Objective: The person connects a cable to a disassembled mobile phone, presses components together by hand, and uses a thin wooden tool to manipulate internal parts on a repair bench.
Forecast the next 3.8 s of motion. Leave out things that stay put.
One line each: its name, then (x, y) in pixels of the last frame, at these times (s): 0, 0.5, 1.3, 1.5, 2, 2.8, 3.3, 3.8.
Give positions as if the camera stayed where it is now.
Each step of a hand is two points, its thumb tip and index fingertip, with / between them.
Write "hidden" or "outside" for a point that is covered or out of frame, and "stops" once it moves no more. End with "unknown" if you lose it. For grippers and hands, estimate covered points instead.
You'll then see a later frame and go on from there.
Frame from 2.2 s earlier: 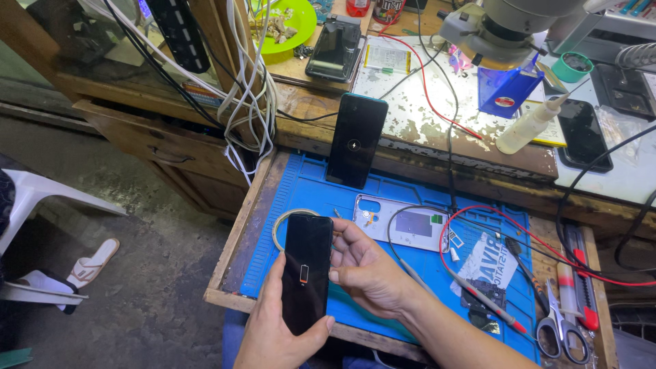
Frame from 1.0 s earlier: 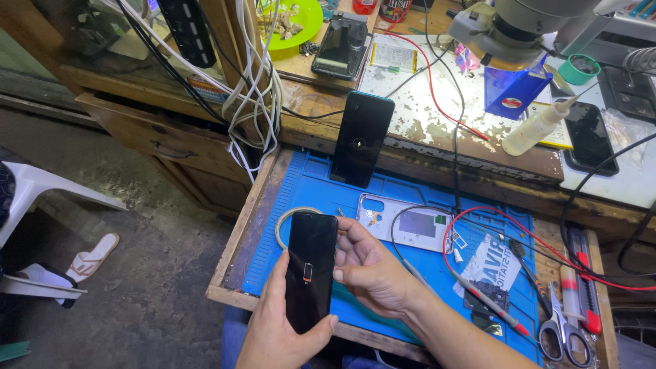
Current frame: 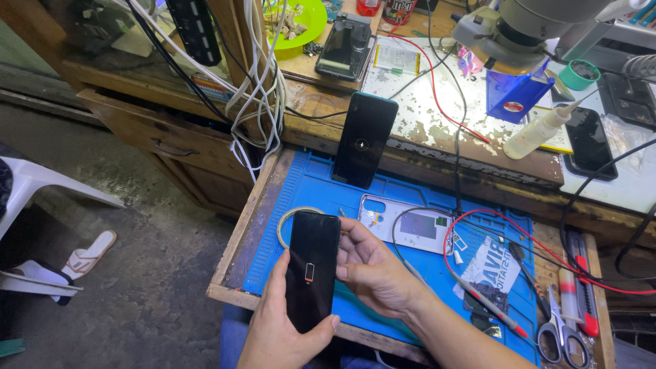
black smartphone with open back: (312, 273) (316, 271) (320, 277) (319, 276) (314, 273) (309, 262) (315, 260) (314, 261)
white charging cable: hidden (309, 346) (322, 343) (317, 341) (313, 338) (259, 323) (224, 314) (229, 318)
left hand: (333, 319)/(285, 248) (319, 304)/(290, 250) (287, 270)/(316, 246) (283, 271)/(313, 245) (281, 273)/(310, 244) (302, 291)/(301, 247) (327, 296)/(322, 257) (327, 293)/(324, 259)
right hand: (337, 275)/(324, 221) (339, 253)/(331, 222) (347, 252)/(335, 223) (348, 253)/(336, 225) (351, 250)/(339, 221) (352, 240)/(341, 217) (359, 228)/(345, 218) (344, 243)/(335, 225)

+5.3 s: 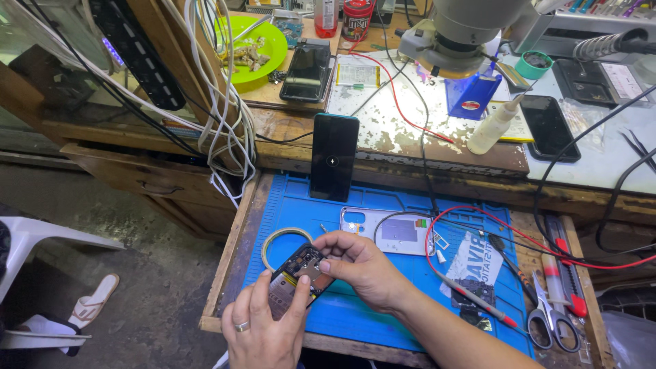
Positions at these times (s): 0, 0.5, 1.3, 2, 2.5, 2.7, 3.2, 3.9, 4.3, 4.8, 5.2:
black smartphone with open back: (294, 285) (296, 286) (257, 296) (274, 297) (275, 298) (275, 299) stops
white charging cable: (220, 361) (238, 363) (264, 365) hidden hidden hidden hidden hidden hidden hidden hidden
left hand: (306, 306)/(306, 277) (313, 319)/(309, 275) (217, 288)/(274, 264) (237, 285)/(289, 271) (244, 284)/(293, 271) (243, 285)/(291, 270) (243, 286)/(286, 269) (244, 287)/(296, 280) stops
right hand: (321, 263)/(312, 250) (322, 264)/(311, 248) (328, 258)/(312, 252) (311, 286)/(309, 289) (306, 295)/(307, 299) (305, 295)/(306, 299) (309, 294)/(310, 299) (308, 289)/(309, 295) stops

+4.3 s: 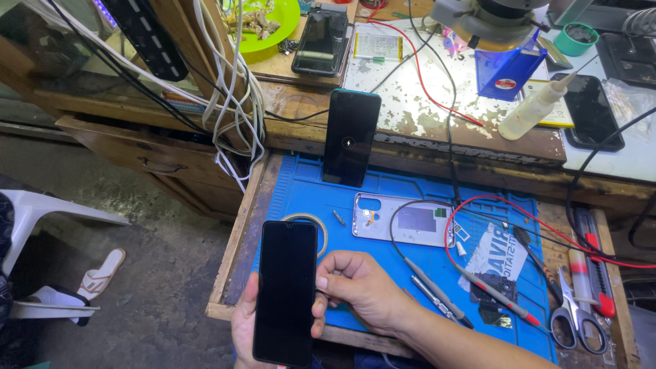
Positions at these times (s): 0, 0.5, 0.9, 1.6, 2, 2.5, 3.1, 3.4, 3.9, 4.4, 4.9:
black smartphone with open back: (285, 292) (285, 292) (286, 292) (286, 291) (285, 292) (286, 293) (253, 274) (231, 272) (236, 267) (216, 263) (228, 264)
white charging cable: hidden hidden hidden hidden hidden hidden (291, 349) (291, 328) (300, 306) (291, 311) (289, 311)
left hand: (253, 273)/(304, 267) (253, 274)/(306, 267) (253, 274)/(308, 266) (254, 272)/(307, 266) (255, 273)/(308, 266) (254, 273)/(307, 266) (216, 278)/(251, 236) (203, 285)/(219, 237) (213, 280)/(219, 237) (174, 271)/(210, 230) (187, 274)/(224, 229)
right hand: (321, 278)/(321, 285) (319, 277)/(320, 284) (321, 277)/(321, 284) (319, 274)/(321, 282) (321, 276)/(321, 283) (320, 275)/(321, 282) (313, 282)/(311, 290) (291, 328)/(292, 322) (297, 308)/(293, 318) (293, 316)/(276, 304) (290, 318)/(285, 321)

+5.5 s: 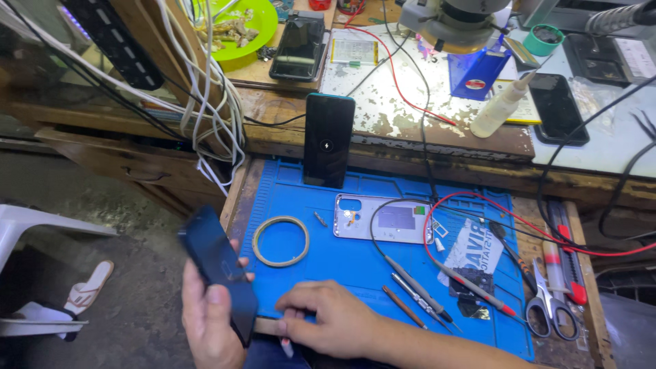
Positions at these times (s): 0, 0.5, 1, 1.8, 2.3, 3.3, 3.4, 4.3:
black smartphone with open back: (218, 273) (292, 285) (296, 302) (320, 312) (327, 308) (336, 301) (333, 302) (311, 303)
left hand: (216, 283)/(206, 242) (319, 307)/(262, 260) (296, 309)/(283, 273) (316, 317)/(301, 281) (321, 317)/(310, 277) (325, 310)/(316, 263) (327, 310)/(315, 264) (304, 307)/(302, 274)
right hand: (285, 329)/(281, 314) (313, 271)/(307, 237) (314, 278)/(312, 257) (342, 288)/(345, 269) (361, 317)/(361, 308) (358, 315)/(351, 296) (356, 316)/(348, 297) (439, 302)/(436, 291)

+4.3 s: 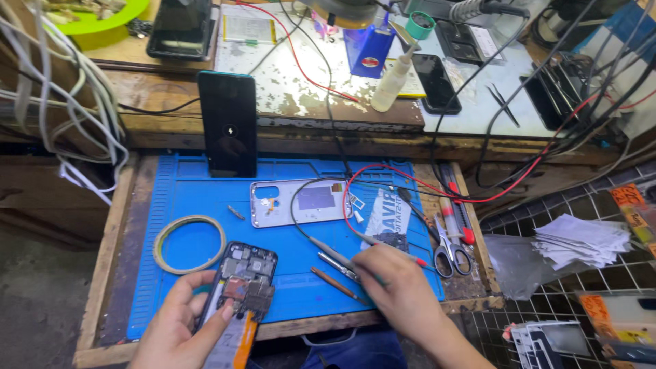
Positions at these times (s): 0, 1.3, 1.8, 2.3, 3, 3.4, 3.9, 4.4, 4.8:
black smartphone with open back: (236, 305) (252, 318) (252, 318) (252, 319) (249, 320) (246, 320) (247, 320) (252, 316) (253, 315)
thin wooden tool: (334, 284) (281, 273) (280, 272) (283, 274) hidden hidden hidden (344, 294) (337, 303)
left hand: (228, 312)/(221, 278) (246, 314)/(247, 279) stops
right hand: (359, 272)/(356, 263) (299, 287)/(290, 279) (299, 287)/(289, 279) (299, 288)/(290, 280) (267, 272)/(271, 266) (268, 271)/(272, 266) (268, 273)/(274, 271) (331, 305)/(335, 303) (329, 312)/(331, 302)

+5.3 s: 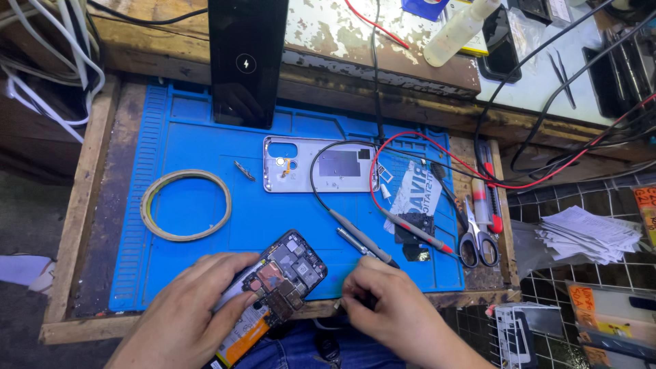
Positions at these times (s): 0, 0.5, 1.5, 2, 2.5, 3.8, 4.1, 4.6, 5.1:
right hand: (345, 303)/(350, 299) (343, 306)/(347, 287) (314, 277)/(309, 267) (305, 292)/(290, 274) (298, 293)/(287, 273) (291, 298)/(284, 277) (294, 301)/(284, 277) (289, 298)/(284, 276) (299, 293)/(286, 278)

